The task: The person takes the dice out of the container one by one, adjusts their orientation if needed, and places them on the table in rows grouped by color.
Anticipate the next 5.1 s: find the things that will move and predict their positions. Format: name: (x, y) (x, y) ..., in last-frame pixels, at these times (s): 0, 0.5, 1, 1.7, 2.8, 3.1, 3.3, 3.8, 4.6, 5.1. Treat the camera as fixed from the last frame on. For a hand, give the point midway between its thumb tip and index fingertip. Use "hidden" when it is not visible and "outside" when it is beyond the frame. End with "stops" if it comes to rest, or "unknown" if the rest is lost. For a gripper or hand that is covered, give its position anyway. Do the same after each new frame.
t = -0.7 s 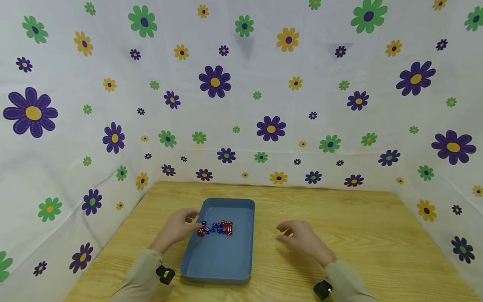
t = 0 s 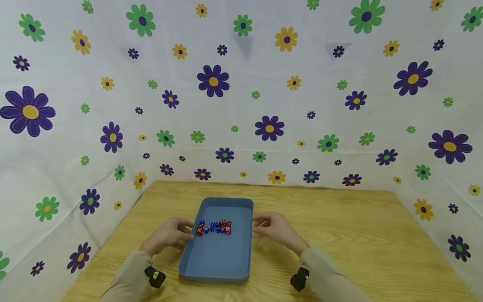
red die: (228, 231) (228, 231) (228, 231) (227, 230) (241, 214) (249, 214) (256, 214) (265, 223) stops
right hand: (244, 219) (226, 218) (221, 224) (220, 228) (233, 212) (240, 212) (247, 212) (256, 220) stops

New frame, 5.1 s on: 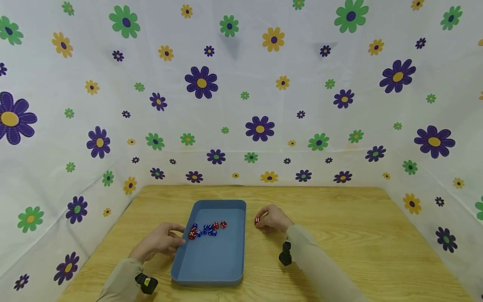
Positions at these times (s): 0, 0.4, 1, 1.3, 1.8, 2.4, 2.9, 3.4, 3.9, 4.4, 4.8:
red die: (223, 224) (223, 224) (223, 224) (223, 224) (223, 224) (223, 225) (219, 222) (225, 217) (242, 212) (255, 208) (265, 209)
right hand: (248, 218) (248, 213) (229, 203) (217, 208) (216, 219) (215, 223) (212, 221) (217, 212) (233, 207) (245, 206) (254, 206)

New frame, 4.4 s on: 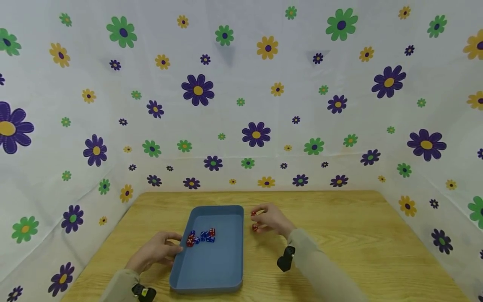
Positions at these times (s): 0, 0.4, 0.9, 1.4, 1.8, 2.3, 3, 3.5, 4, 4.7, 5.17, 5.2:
red die: (253, 213) (263, 213) (269, 217) (269, 223) stops
right hand: (243, 211) (252, 211) (259, 214) (258, 221) (259, 222) (259, 223) (256, 214) (238, 209) (216, 213) (206, 222) stops

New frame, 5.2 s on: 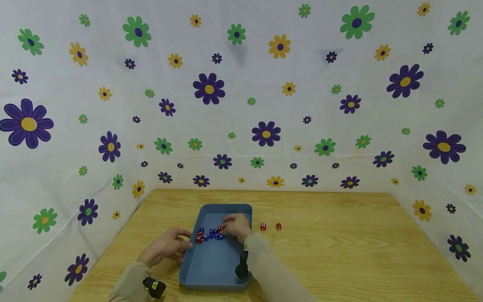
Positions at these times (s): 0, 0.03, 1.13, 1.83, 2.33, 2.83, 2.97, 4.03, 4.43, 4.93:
red die: (221, 228) (221, 228) (229, 214) (252, 211) (271, 210) (289, 212) (292, 214) (293, 224) stops
right hand: (216, 222) (216, 222) (223, 207) (245, 204) (263, 204) (280, 206) (284, 207) (284, 217) stops

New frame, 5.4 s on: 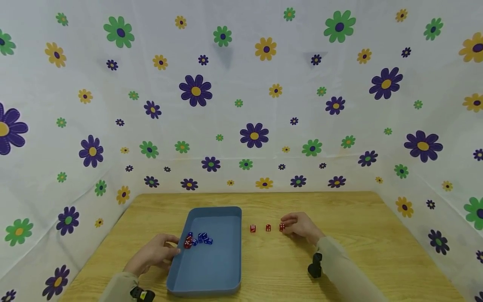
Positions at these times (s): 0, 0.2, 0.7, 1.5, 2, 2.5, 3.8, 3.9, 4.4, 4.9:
right hand: (272, 221) (272, 221) (279, 221) (274, 225) (258, 226) (242, 227) (201, 218) (199, 219) (190, 230) (184, 235)

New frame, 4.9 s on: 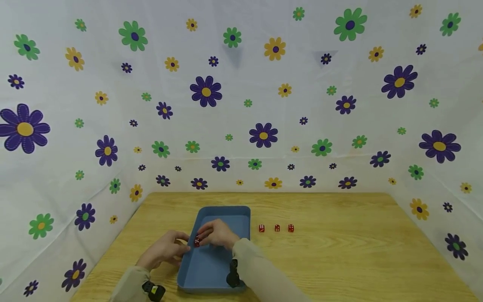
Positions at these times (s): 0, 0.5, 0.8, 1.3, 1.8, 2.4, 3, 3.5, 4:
red die: (197, 242) (197, 243) (197, 242) (201, 236) (209, 230) (221, 224) (238, 221) (253, 218) (267, 219)
right hand: (194, 233) (192, 236) (192, 236) (197, 230) (204, 224) (215, 217) (230, 213) (245, 212) (257, 213)

